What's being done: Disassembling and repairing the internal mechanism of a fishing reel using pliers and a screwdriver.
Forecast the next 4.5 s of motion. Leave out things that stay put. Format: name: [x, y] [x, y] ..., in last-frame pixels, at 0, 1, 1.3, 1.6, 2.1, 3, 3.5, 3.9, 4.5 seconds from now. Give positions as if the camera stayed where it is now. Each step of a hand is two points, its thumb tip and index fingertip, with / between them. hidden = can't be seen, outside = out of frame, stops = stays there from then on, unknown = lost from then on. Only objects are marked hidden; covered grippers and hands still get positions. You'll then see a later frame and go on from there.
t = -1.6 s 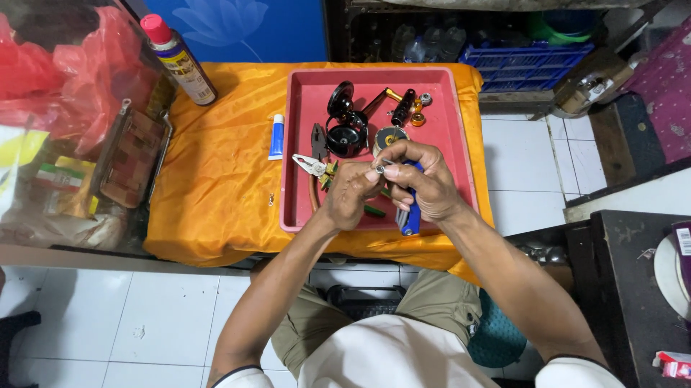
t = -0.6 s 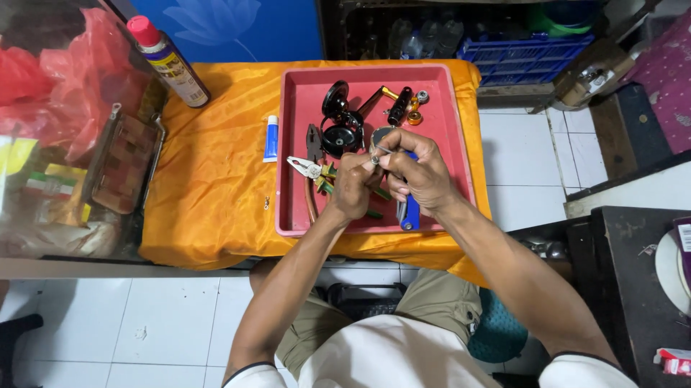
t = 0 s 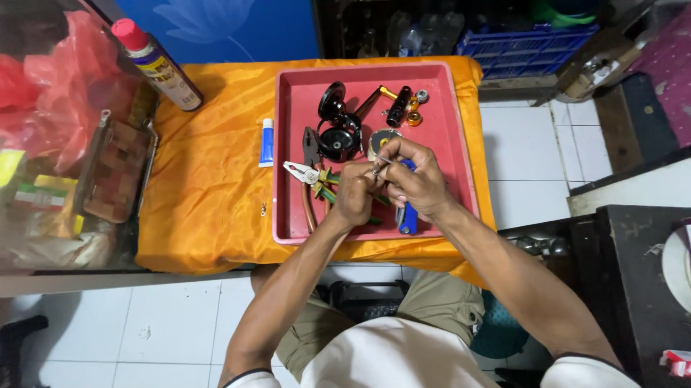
blue-handled screwdriver: [408, 210] [406, 188] [397, 190] [398, 189] [400, 193] [416, 202] stops
clear plastic screwdriver handle: [398, 214] [368, 204] [370, 210] [372, 215] [379, 220] [361, 236] [349, 245] hidden hidden
metal shaft with red collar and small gear: [379, 172] [366, 162] [356, 160] [357, 163] [353, 163] [391, 179] [390, 174] [387, 152] [401, 155]
left hand: [375, 176]/[367, 196] [359, 159]/[378, 179] [348, 157]/[367, 176] [349, 158]/[369, 178] [344, 153]/[358, 178] [385, 188]/[407, 196] [388, 184]/[404, 184] [382, 161]/[397, 176] [390, 167]/[409, 169]
right hand: [381, 170]/[376, 161] [390, 191]/[382, 180] [384, 191]/[377, 184] [384, 192]/[380, 185] [387, 196]/[381, 186] [395, 172]/[384, 161] [397, 168]/[383, 164] [392, 151]/[383, 144] [397, 159]/[388, 150]

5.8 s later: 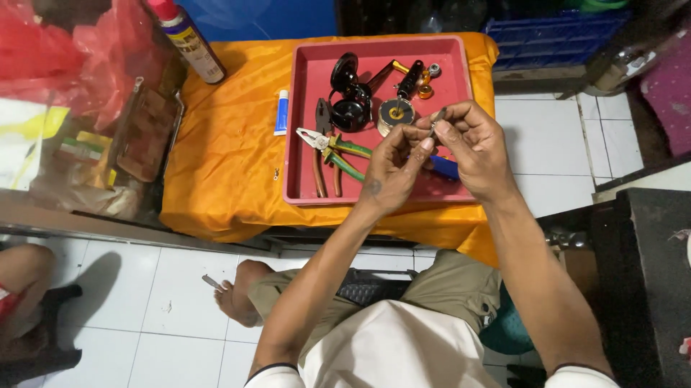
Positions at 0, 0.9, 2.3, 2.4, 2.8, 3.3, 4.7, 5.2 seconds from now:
metal shaft with red collar and small gear: [434, 126] [447, 135] [422, 125] [422, 125] [428, 134] [422, 137] [401, 157] [397, 174]
left hand: [430, 142]/[433, 137] [444, 149]/[445, 146] [413, 132]/[428, 139] [412, 134]/[427, 141] [416, 142]/[426, 130] [411, 154]/[405, 113] [388, 165]/[382, 165] [386, 172]/[369, 167]
right hand: [440, 121]/[437, 117] [450, 132]/[449, 127] [426, 129]/[432, 99] [425, 130]/[432, 99] [422, 138]/[432, 106] [430, 127]/[437, 92] [413, 161]/[412, 158] [409, 185]/[402, 180]

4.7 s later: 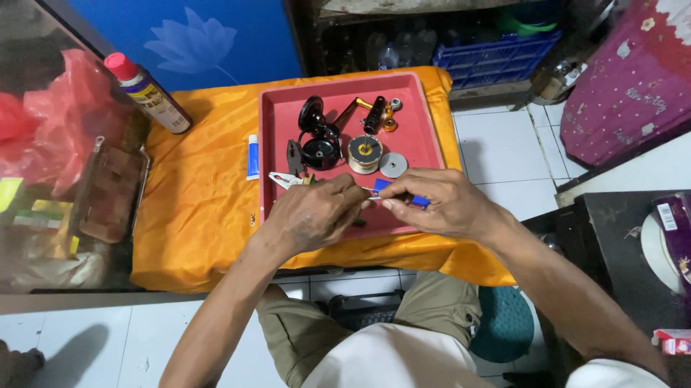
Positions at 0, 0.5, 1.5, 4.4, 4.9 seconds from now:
metal shaft with red collar and small gear: [374, 198] [371, 214] [364, 193] [352, 178] [342, 181]
right hand: [385, 202]/[383, 199] [384, 223]/[377, 217] [373, 206]/[377, 201] [349, 192]/[337, 175] [340, 199]/[328, 186]

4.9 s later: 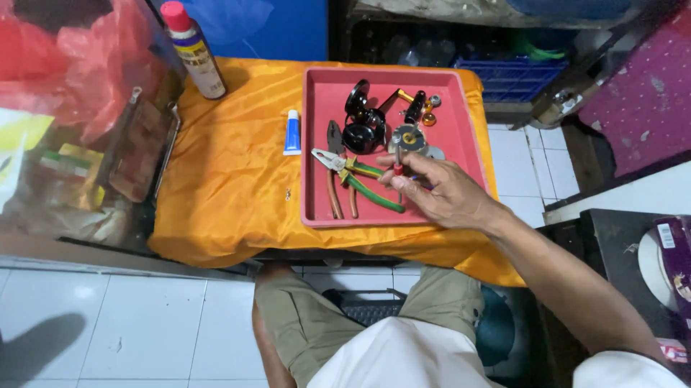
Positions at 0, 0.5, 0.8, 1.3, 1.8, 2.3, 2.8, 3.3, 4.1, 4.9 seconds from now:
blue-handled screwdriver: [420, 183] [420, 183] [420, 183] [420, 183] [420, 183] [420, 183] [427, 182] [475, 171] [501, 192] [504, 184]
clear plastic screwdriver handle: hidden hidden [304, 193] [348, 198] [365, 208] [394, 201] stops
metal shaft with red collar and small gear: [398, 168] [419, 156] [436, 150] [438, 154] [420, 180] [411, 181] [411, 199] [410, 209] [424, 189] [426, 176]
right hand: [395, 186]/[382, 173] [414, 167]/[401, 146] [427, 161]/[418, 138] [432, 167]/[425, 149] [413, 185]/[412, 169] [411, 194]/[412, 182] [425, 197]/[425, 176] [466, 183]/[457, 147] [493, 224]/[461, 190] [493, 219]/[459, 182]

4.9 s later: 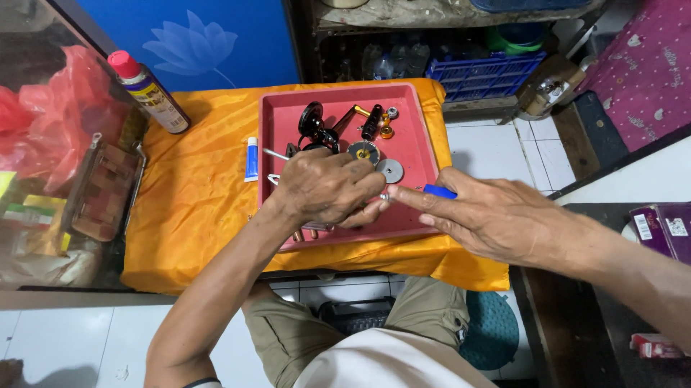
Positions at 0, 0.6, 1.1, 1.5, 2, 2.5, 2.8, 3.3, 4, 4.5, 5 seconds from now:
blue-handled screwdriver: [437, 193] [429, 190] [405, 197] [405, 178] [406, 178] [406, 174] [406, 173] [405, 165] [409, 158] [414, 164] [411, 173]
metal shaft with red collar and small gear: [364, 191] [364, 185] [369, 188] [373, 175] [376, 175] [377, 172] [377, 171] [375, 156] [390, 157] [394, 163] [396, 174]
left hand: [388, 198]/[365, 185] [382, 185]/[357, 185] [396, 195]/[371, 186] [394, 177]/[372, 175] [395, 176]/[376, 174] [393, 173]/[374, 173] [395, 177]/[382, 174] [372, 157]/[394, 161] [386, 162]/[401, 165] [388, 167]/[392, 176] [389, 180]/[384, 186]
right hand: [433, 226]/[395, 194] [421, 218]/[393, 183] [429, 212]/[410, 197] [417, 196]/[425, 190] [417, 194]/[424, 189] [414, 190]/[421, 187] [416, 191]/[421, 193] [418, 177]/[412, 188] [416, 167]/[429, 184] [426, 174]/[435, 188] [428, 186]/[436, 186]

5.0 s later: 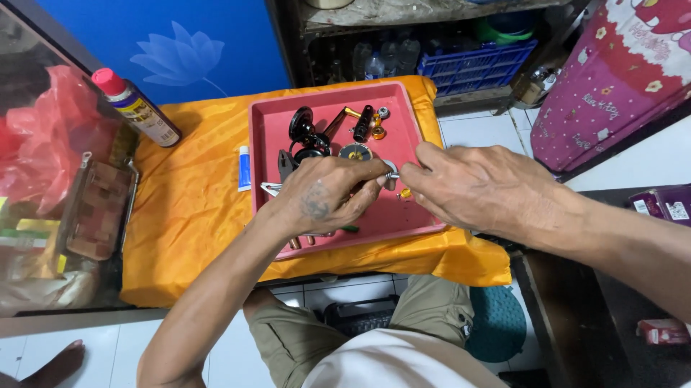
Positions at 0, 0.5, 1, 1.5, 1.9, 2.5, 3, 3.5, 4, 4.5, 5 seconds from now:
blue-handled screwdriver: [397, 176] [398, 191] [400, 190] [406, 173] [409, 171] [414, 167] [417, 169] [395, 165] [413, 172] [418, 178] [440, 178]
metal shaft with red collar and small gear: [385, 176] [387, 189] [386, 189] [391, 173] [365, 158] [375, 167] [382, 168] [378, 172] [388, 186] [386, 179] [396, 200]
left hand: [379, 182]/[375, 188] [383, 190]/[379, 202] [383, 191]/[380, 203] [389, 178]/[393, 190] [361, 151]/[386, 160] [376, 158]/[386, 135] [382, 163]/[387, 139] [370, 158]/[389, 159] [380, 156]/[402, 152] [378, 161]/[390, 152] [388, 165]/[401, 153]
right hand: [418, 186]/[426, 185] [413, 199]/[419, 193] [415, 196]/[415, 193] [418, 186]/[410, 186] [410, 169]/[382, 133] [394, 163]/[376, 122] [399, 160]/[380, 127] [395, 168]/[379, 131] [399, 172]/[397, 134] [399, 175]/[400, 161] [419, 168]/[418, 165]

